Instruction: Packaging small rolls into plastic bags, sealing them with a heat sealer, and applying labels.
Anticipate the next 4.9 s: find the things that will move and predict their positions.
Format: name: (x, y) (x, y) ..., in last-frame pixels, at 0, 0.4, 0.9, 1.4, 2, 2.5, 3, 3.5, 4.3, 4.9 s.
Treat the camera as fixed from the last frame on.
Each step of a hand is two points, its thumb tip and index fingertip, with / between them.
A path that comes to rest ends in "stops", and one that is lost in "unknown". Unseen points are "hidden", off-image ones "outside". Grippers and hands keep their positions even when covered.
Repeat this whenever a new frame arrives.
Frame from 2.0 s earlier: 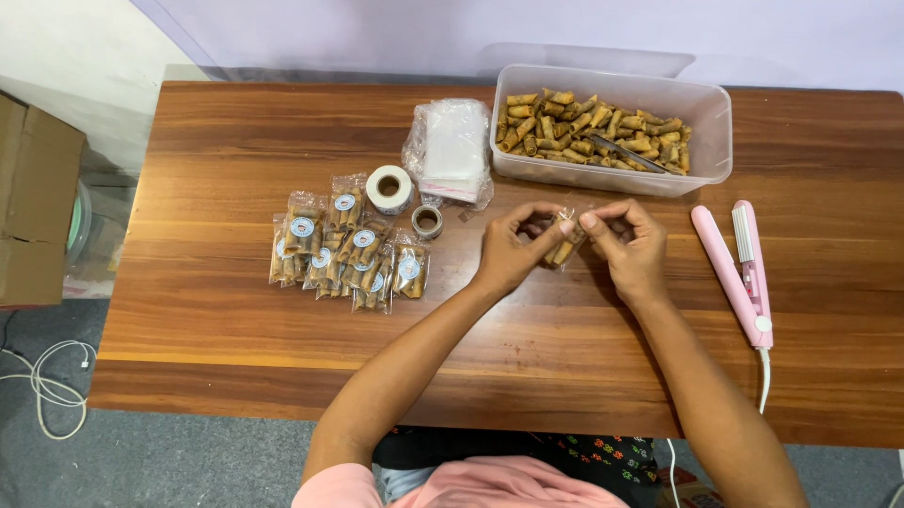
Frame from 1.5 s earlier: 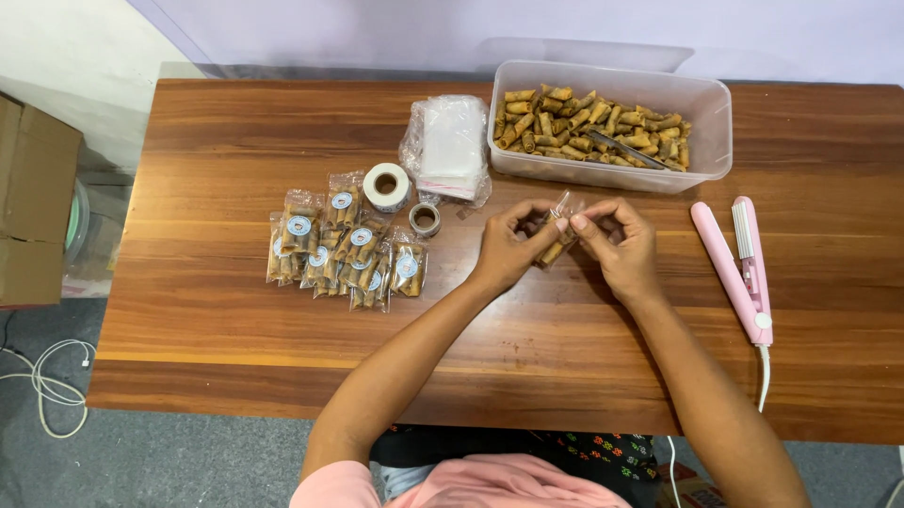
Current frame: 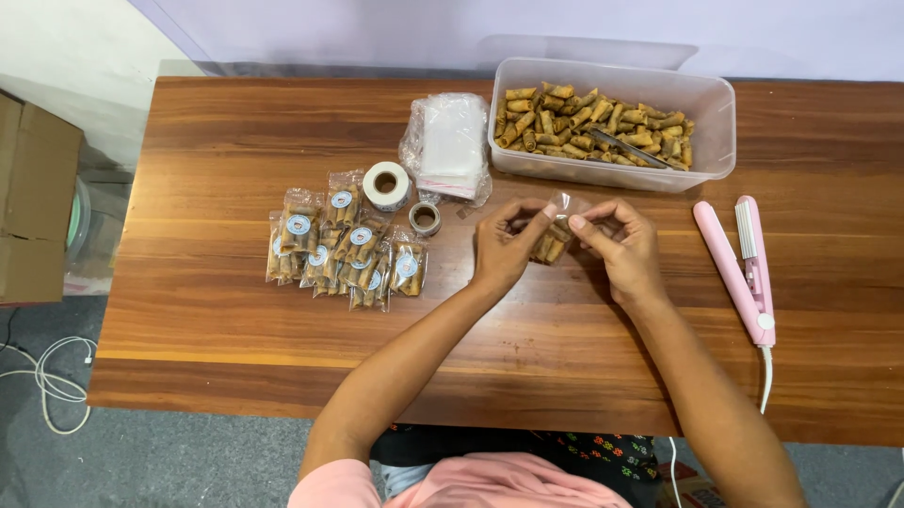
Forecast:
small clear bag of rolls: (554, 237) (559, 240) (559, 243) (560, 243) (571, 255) (569, 246) (556, 239) (548, 237) (557, 239) (558, 237)
pink heat sealer: (743, 272) (743, 272) (743, 272) (743, 272) (743, 272) (741, 268) (652, 245) (608, 234) (617, 237) (621, 237)
left hand: (554, 210)/(550, 203) (551, 211)/(551, 203) (552, 212)/(550, 210) (564, 212)/(566, 203) (572, 228)/(578, 222) (567, 218)/(572, 211) (554, 211)/(554, 202) (556, 210)/(547, 199) (559, 211)/(554, 206) (558, 210)/(555, 205)
right hand: (573, 216)/(582, 212) (577, 215)/(586, 208) (577, 212)/(586, 208) (577, 219)/(588, 211) (698, 240)/(749, 215) (708, 261)/(764, 237) (638, 253)/(647, 218) (582, 248)/(603, 214) (587, 242)/(610, 227) (591, 241)/(615, 228)

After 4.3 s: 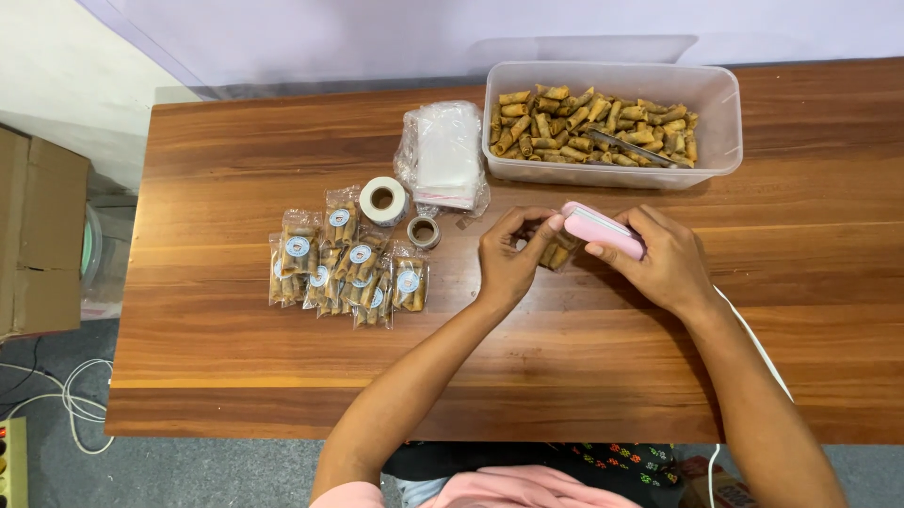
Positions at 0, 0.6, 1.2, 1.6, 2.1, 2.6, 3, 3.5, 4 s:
pink heat sealer: (621, 241) (627, 240) (628, 242) (629, 242) (630, 243) (629, 243) (630, 244) (683, 242) (695, 246)
right hand: (591, 248)/(614, 230) (595, 247)/(619, 231) (598, 245)/(617, 236) (597, 245)/(617, 235) (599, 245)/(618, 238) (598, 246)/(619, 239) (598, 248)/(619, 239) (648, 256)/(670, 223) (654, 256)/(696, 226)

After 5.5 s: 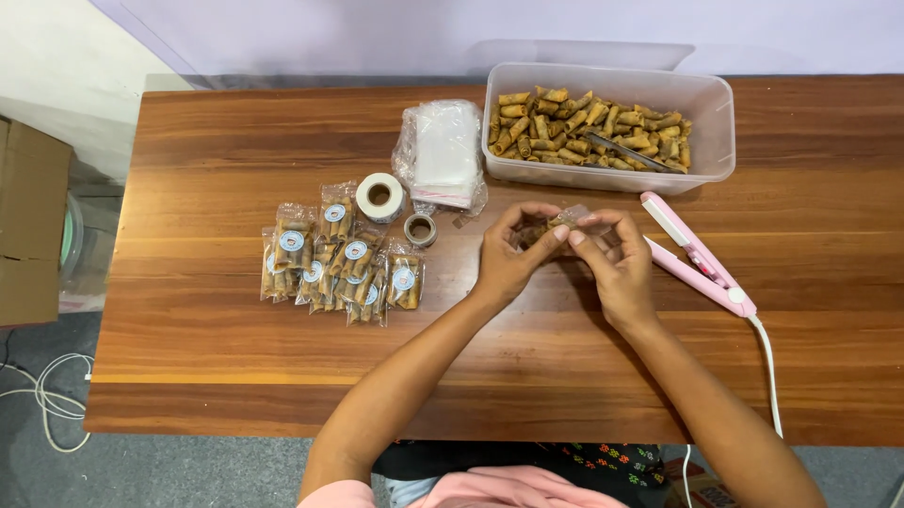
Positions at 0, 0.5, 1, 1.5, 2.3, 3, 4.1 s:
small clear bag of rolls: (554, 229) (562, 245) (562, 241) (567, 241) (567, 241) (566, 249) (573, 251)
pink heat sealer: (699, 264) (699, 264) (699, 264) (697, 255) (661, 253) (624, 252) (632, 256)
left hand: (566, 230)/(555, 207) (568, 234)/(563, 219) (569, 233)/(559, 213) (566, 236)/(557, 213) (569, 235)/(553, 215) (574, 243)/(559, 222) (580, 252)/(570, 224)
right hand: (578, 232)/(590, 216) (585, 229)/(588, 221) (591, 225)/(596, 207) (679, 245)/(710, 213) (643, 262)/(646, 229) (596, 266)/(613, 245) (604, 266)/(617, 250)

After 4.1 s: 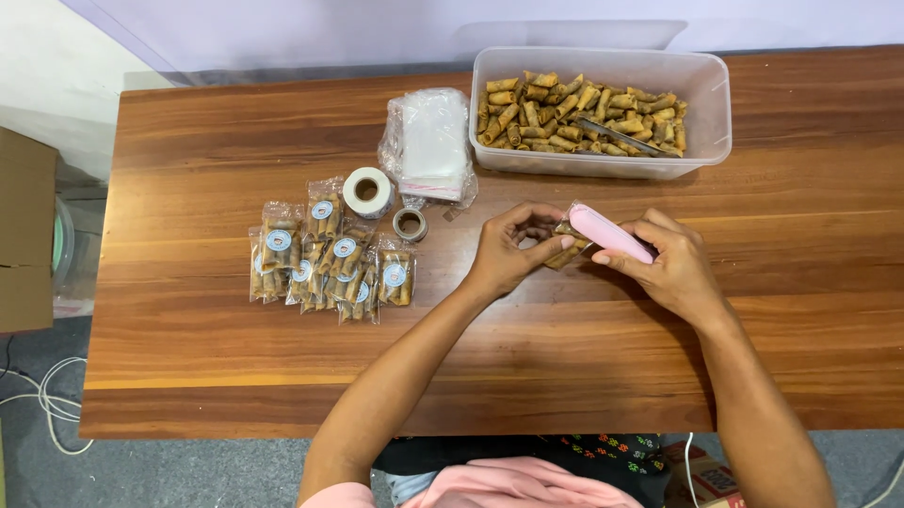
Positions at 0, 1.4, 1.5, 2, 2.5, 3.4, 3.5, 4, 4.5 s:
pink heat sealer: (629, 246) (625, 246) (625, 246) (623, 248) (624, 249) (676, 232) (680, 237) (721, 243) (732, 239)
left hand: (574, 243)/(563, 214) (572, 242)/(557, 216) (574, 244)/(558, 218) (573, 247)/(560, 221) (574, 247)/(560, 221) (569, 238)/(564, 197) (568, 238)/(560, 197) (566, 237)/(553, 196) (565, 233)/(547, 194)
right hand: (599, 257)/(613, 240) (593, 262)/(610, 235) (595, 261)/(610, 236) (592, 256)/(609, 238) (592, 258)/(608, 240) (645, 244)/(672, 207) (650, 251)/(677, 221) (687, 246)/(734, 216) (710, 214)/(754, 209)

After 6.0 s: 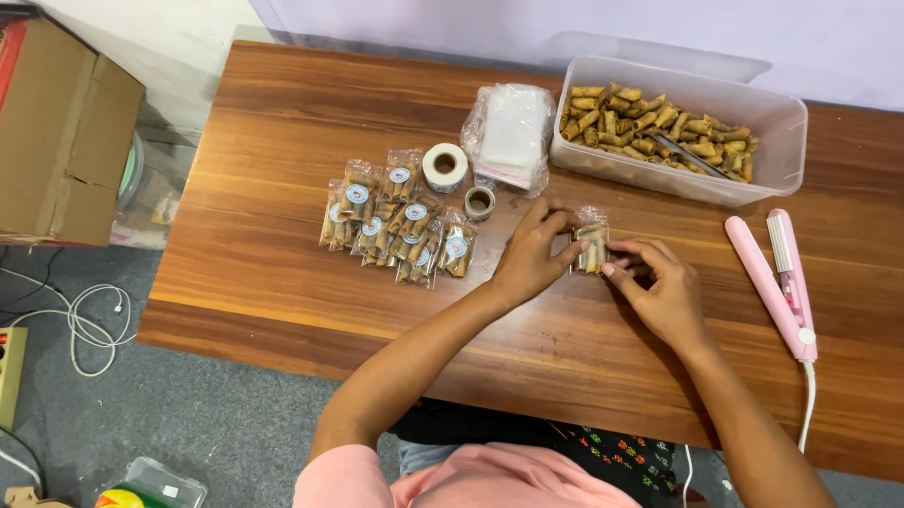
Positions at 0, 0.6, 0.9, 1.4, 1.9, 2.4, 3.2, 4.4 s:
small clear bag of rolls: (590, 244) (592, 262) stops
small roll of labels: (479, 203) (498, 211) (508, 214) (559, 207) (577, 229) (582, 226) (574, 221) (563, 206)
left hand: (588, 244)/(581, 226) (515, 204)/(501, 202) (496, 215)/(489, 206) (546, 208)/(546, 200) (571, 230)/(566, 210) (573, 223)/(578, 205) (573, 233)/(577, 218) (583, 245)/(579, 221)
right hand: (609, 268)/(612, 244) (559, 228)/(559, 212) (516, 224)/(511, 204) (570, 211)/(582, 200) (589, 236)/(597, 216) (598, 229)/(598, 213) (597, 233)/(595, 233) (612, 252)/(614, 250)

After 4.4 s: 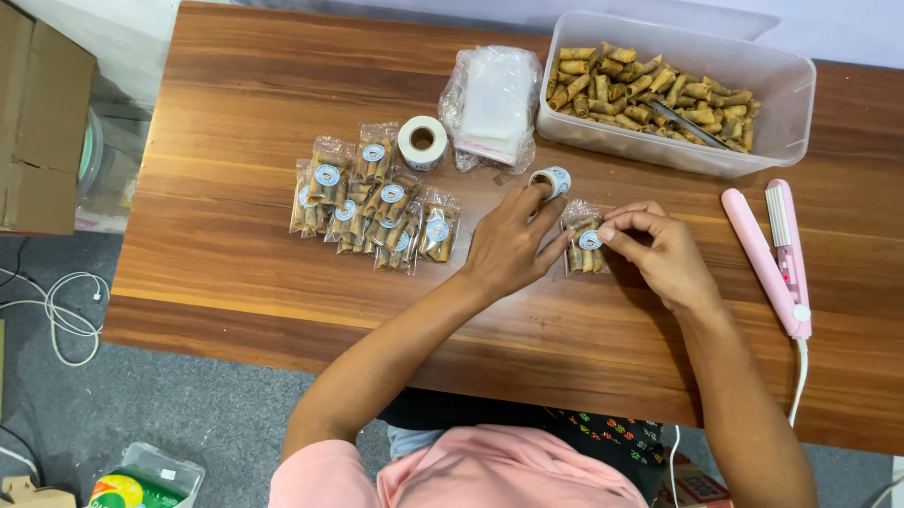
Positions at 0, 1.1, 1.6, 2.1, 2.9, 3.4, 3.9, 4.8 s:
small roll of labels: (548, 185) (550, 182) (549, 180) (555, 182) (553, 184) (522, 177) (472, 166) (481, 167)
left hand: (569, 228)/(564, 202) (571, 233)/(568, 201) (571, 229)/(567, 197) (579, 240)/(573, 199) (555, 221)/(570, 202) (522, 198)/(535, 182) (478, 189)/(477, 178) (491, 169)/(473, 149)
right hand: (601, 233)/(602, 231) (598, 234)/(599, 231) (594, 234)/(597, 229) (593, 239)/(596, 228) (598, 226)/(604, 204) (547, 186)/(541, 165) (488, 174)/(489, 164) (508, 164)/(503, 151)

